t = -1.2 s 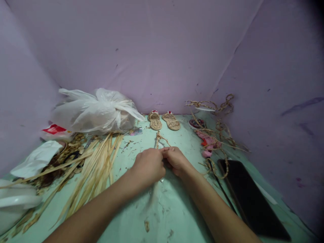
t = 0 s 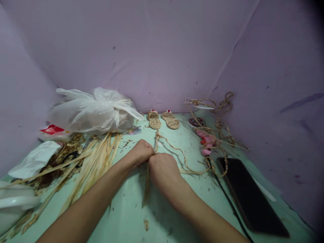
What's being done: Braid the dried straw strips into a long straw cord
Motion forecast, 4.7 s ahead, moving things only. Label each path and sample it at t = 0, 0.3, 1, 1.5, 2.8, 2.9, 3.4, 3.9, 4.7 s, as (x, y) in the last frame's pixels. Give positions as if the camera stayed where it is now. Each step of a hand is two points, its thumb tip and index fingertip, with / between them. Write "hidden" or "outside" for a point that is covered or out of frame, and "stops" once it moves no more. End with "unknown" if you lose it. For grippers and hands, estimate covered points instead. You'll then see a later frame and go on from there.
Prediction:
left hand: (151, 156)/(152, 157) (153, 153)/(152, 155) (153, 159)/(151, 163) (154, 149)/(154, 153) (154, 159)/(153, 160) (155, 158)/(154, 159) (149, 161)/(149, 165) (160, 172)/(159, 173) (155, 162)/(153, 165)

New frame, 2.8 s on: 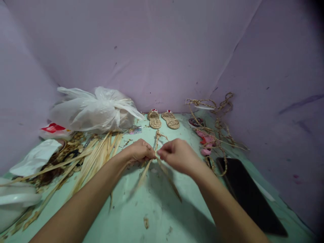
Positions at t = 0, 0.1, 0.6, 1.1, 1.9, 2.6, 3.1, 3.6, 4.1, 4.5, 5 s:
braided straw cord with loose strips: (155, 155) (156, 155) (153, 158) (156, 152) (157, 159) (154, 160) (153, 163) (155, 158) (155, 165) (156, 164) (155, 168)
left hand: (154, 158)/(154, 159) (155, 158)/(155, 159) (150, 161)/(150, 164) (160, 171)/(159, 172) (156, 161)/(153, 165) (156, 164)/(152, 163) (151, 168)/(150, 171) unknown
right hand: (160, 156)/(161, 161) (165, 147)/(166, 153) (156, 160)/(156, 160) (158, 161)/(156, 159) (162, 166)/(160, 163) (163, 159)/(162, 163) (155, 162)/(157, 165) (160, 165)/(158, 163) (156, 165)/(158, 167) (162, 168)/(162, 167) (162, 173)/(161, 176)

